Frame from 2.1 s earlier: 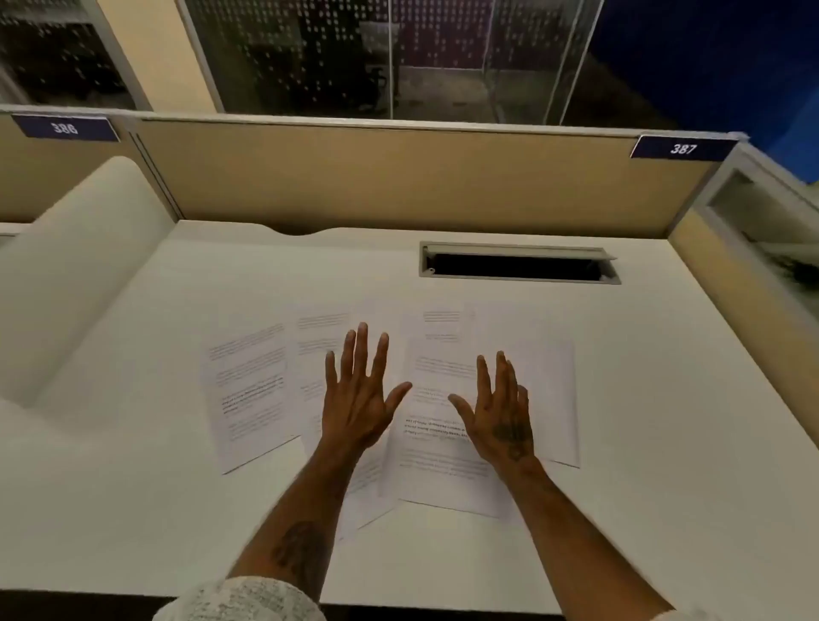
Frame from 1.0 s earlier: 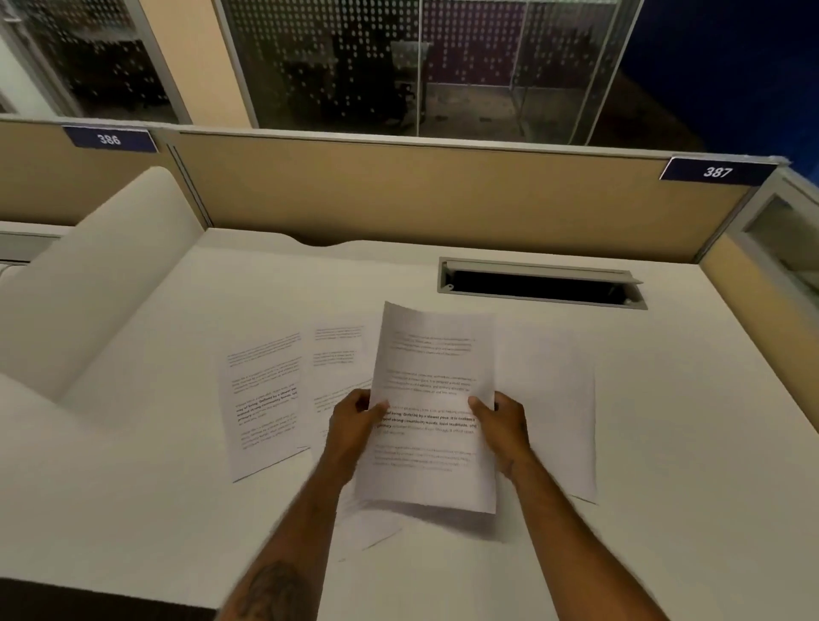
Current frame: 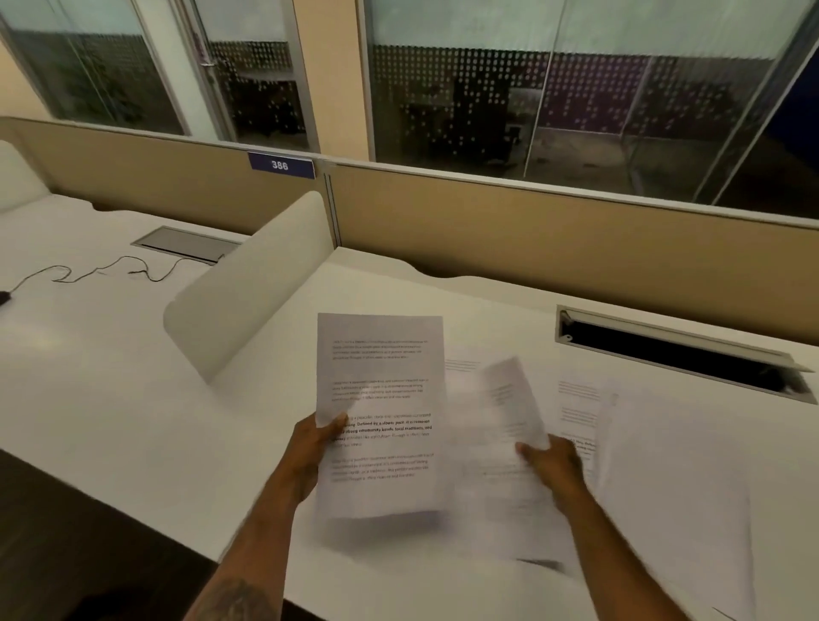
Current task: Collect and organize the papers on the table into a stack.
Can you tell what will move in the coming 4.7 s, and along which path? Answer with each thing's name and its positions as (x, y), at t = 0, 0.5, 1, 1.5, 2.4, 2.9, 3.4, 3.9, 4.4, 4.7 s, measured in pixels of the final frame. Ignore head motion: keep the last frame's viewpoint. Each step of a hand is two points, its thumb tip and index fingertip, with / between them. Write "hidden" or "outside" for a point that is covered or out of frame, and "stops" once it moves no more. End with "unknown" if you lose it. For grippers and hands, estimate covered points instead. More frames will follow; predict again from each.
stack of printed papers: (381, 416) (385, 407) (488, 419) (504, 416) (505, 404) (496, 409) (484, 401) (475, 403) (468, 400) (459, 402)
printed paper sheet: (502, 458) (487, 406) (522, 409) hidden hidden hidden hidden hidden hidden hidden
paper sheet with blank back: (672, 499) (672, 499) (672, 499) (660, 495) (739, 388) (666, 474) (631, 468) (618, 469) (652, 436) (621, 375)
left hand: (354, 413)/(355, 411) (382, 403)/(386, 397) (453, 419)/(448, 404) (464, 415)/(464, 404) (464, 409)/(464, 395) (454, 411)/(454, 397) (444, 407)/(443, 393) (435, 411)/(435, 396) (427, 406)/(426, 393) (427, 407)/(422, 393)
right hand: (514, 449)/(530, 444) (514, 396)/(514, 392) (550, 402)/(562, 403) (697, 567)/(727, 586) outside/(817, 465) (582, 447)/(609, 474) (663, 489)/(724, 497) (653, 488)/(700, 486) (692, 435)/(695, 422) (696, 393)/(679, 373)

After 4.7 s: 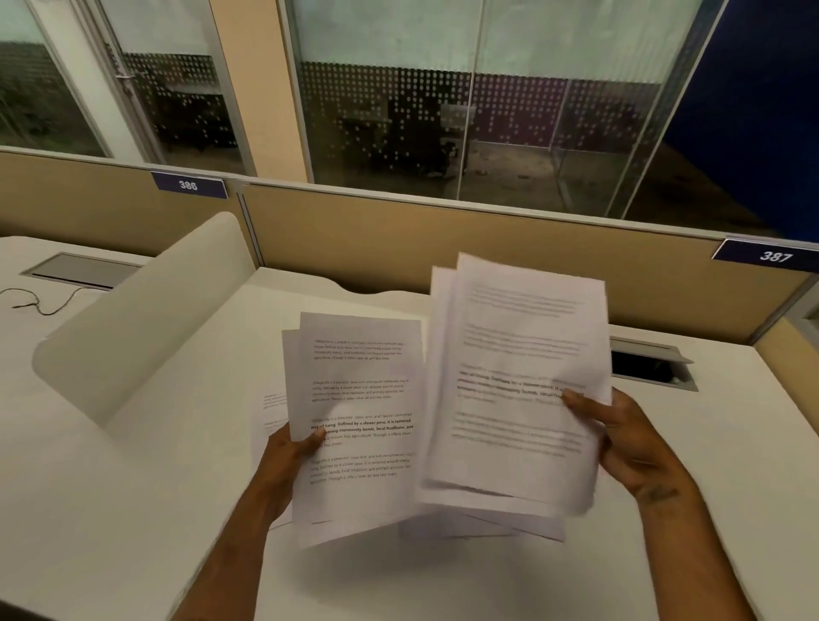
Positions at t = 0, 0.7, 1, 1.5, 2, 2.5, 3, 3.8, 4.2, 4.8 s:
stack of printed papers: (358, 425) (355, 433) (327, 431) (310, 420) (312, 432) (298, 423) (237, 422) (246, 417) (253, 416) (235, 413)
paper sheet with blank back: (522, 382) (350, 425) hidden hidden hidden hidden hidden hidden hidden hidden
printed paper sheet: (493, 440) (493, 440) (496, 453) (491, 390) (296, 426) hidden hidden hidden hidden hidden
paper sheet with blank back: hidden hidden (413, 473) (413, 473) (413, 473) (413, 473) (442, 464) (467, 501) (481, 491) (406, 441)
left hand: (327, 434)/(326, 418) (320, 444)/(319, 427) (288, 445)/(288, 431) (273, 439)/(272, 424) (240, 418)/(271, 423) (257, 442)/(258, 423) (191, 443)/(196, 424) (206, 441)/(211, 422) (210, 436)/(215, 420) (191, 433)/(195, 419)
right hand: (562, 398)/(551, 380) (419, 413)/(437, 409) (517, 469)/(562, 464) (525, 395)/(529, 389) (349, 426)/(359, 416) (382, 408)/(397, 403) (494, 496)/(510, 500) (474, 488)/(495, 498) (507, 508)/(530, 512) (439, 462)/(482, 458)

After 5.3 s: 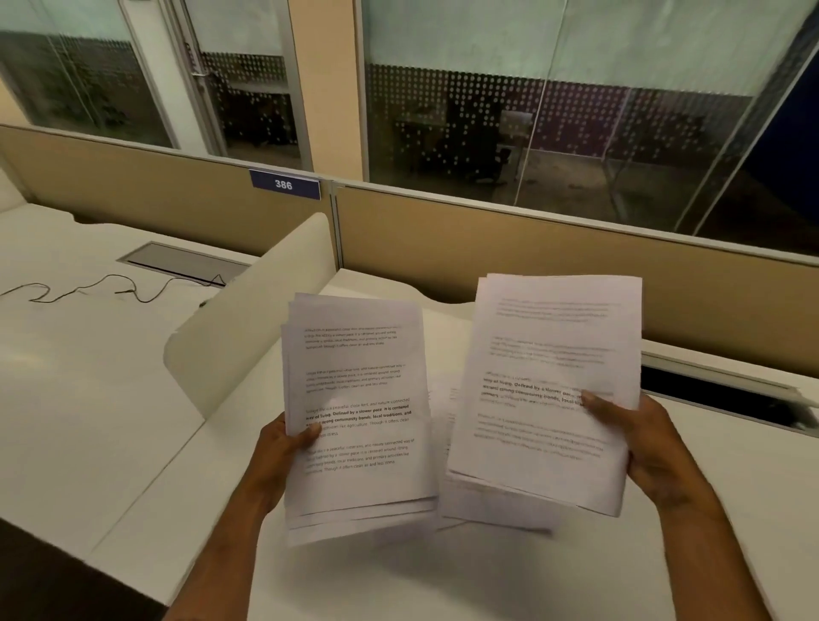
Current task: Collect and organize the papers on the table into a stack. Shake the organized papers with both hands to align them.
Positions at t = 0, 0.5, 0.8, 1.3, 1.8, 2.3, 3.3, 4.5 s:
stack of printed papers: (361, 412) (370, 423) (322, 424) (265, 435) (268, 443) (310, 429) (653, 448) (639, 427)
paper sheet with blank back: (550, 391) (366, 415) hidden hidden hidden hidden hidden hidden
printed paper sheet: (471, 438) (471, 438) (445, 445) (434, 416) (405, 460) (508, 407) hidden hidden
printed paper sheet: hidden hidden hidden (378, 458) (400, 471) (480, 429) hidden hidden
left hand: (331, 429)/(323, 412) (319, 409)/(336, 414) (289, 441)/(286, 425) (232, 453)/(231, 438) (231, 462)/(232, 446) (279, 444)/(278, 427) (597, 462)/(593, 446) (609, 453)/(589, 428)
right hand: (583, 397)/(580, 377) (400, 416)/(421, 399) (466, 429)/(496, 433) (466, 427)/(474, 433) (426, 476)/(460, 449) (522, 431)/(531, 415) (712, 484)/(712, 458) (739, 510)/(721, 480)

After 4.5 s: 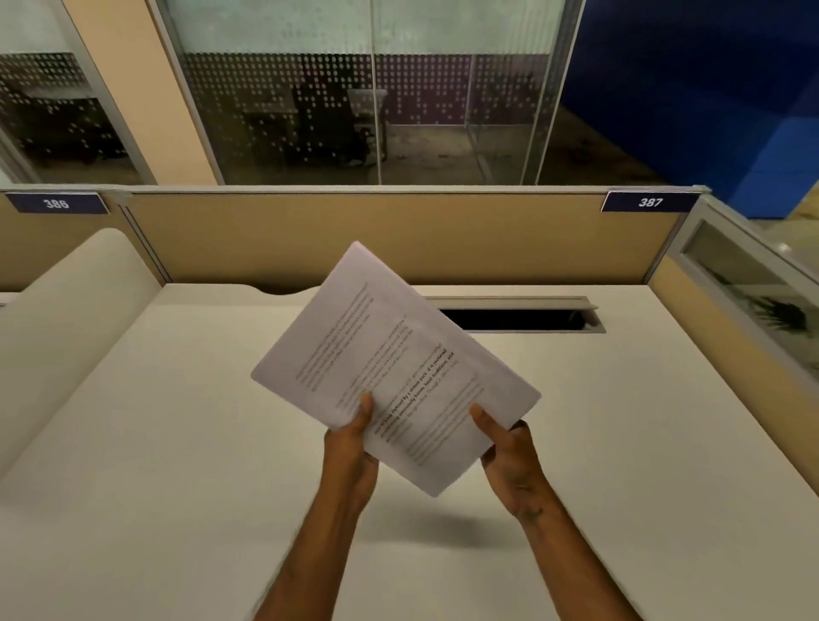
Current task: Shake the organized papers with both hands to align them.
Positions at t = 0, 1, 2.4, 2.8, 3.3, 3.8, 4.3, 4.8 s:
stack of printed papers: (397, 369) (424, 433) (425, 426) (429, 435) (396, 360) (414, 424) (413, 449) (404, 352)
left hand: (376, 400)/(369, 381) (361, 450)/(362, 442) (389, 421)/(392, 413) (401, 444)/(399, 427) (394, 397)/(379, 380) (351, 408)/(352, 394) (366, 474)/(357, 448) (354, 405)/(349, 378)
right hand: (468, 416)/(462, 394) (477, 439)/(476, 429) (461, 416)/(453, 403) (459, 433)/(450, 423) (472, 400)/(471, 378) (485, 403)/(477, 397) (472, 452)/(471, 443) (485, 421)/(499, 379)

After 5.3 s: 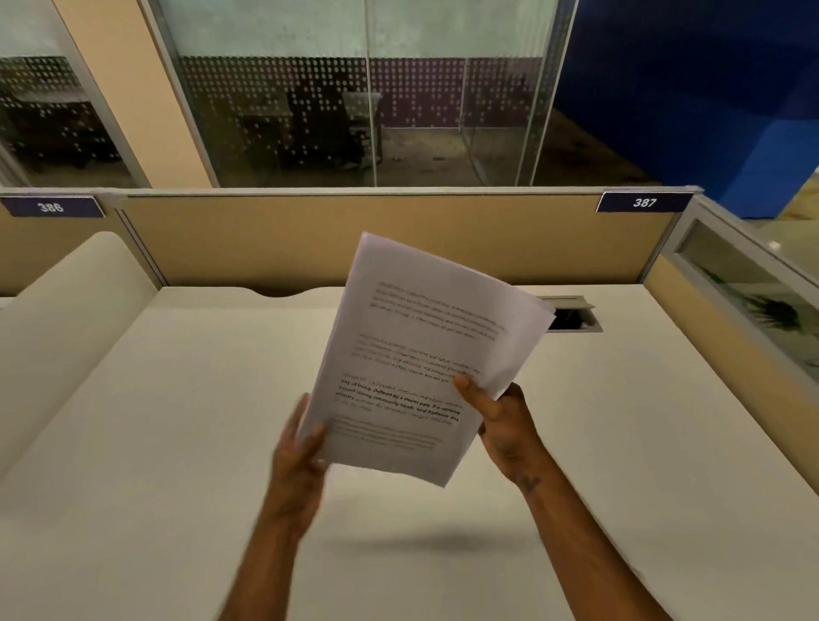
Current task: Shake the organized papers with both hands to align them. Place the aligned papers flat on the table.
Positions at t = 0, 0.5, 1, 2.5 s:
stack of printed papers: (420, 361) (399, 414) (385, 386) (354, 334)
left hand: (335, 424)/(318, 393) (347, 408)/(358, 401) (336, 431)/(346, 439) (311, 345)/(303, 351)
right hand: (456, 380)/(449, 364) (433, 410)/(426, 401) (425, 420)/(423, 413) (391, 342)/(401, 344)

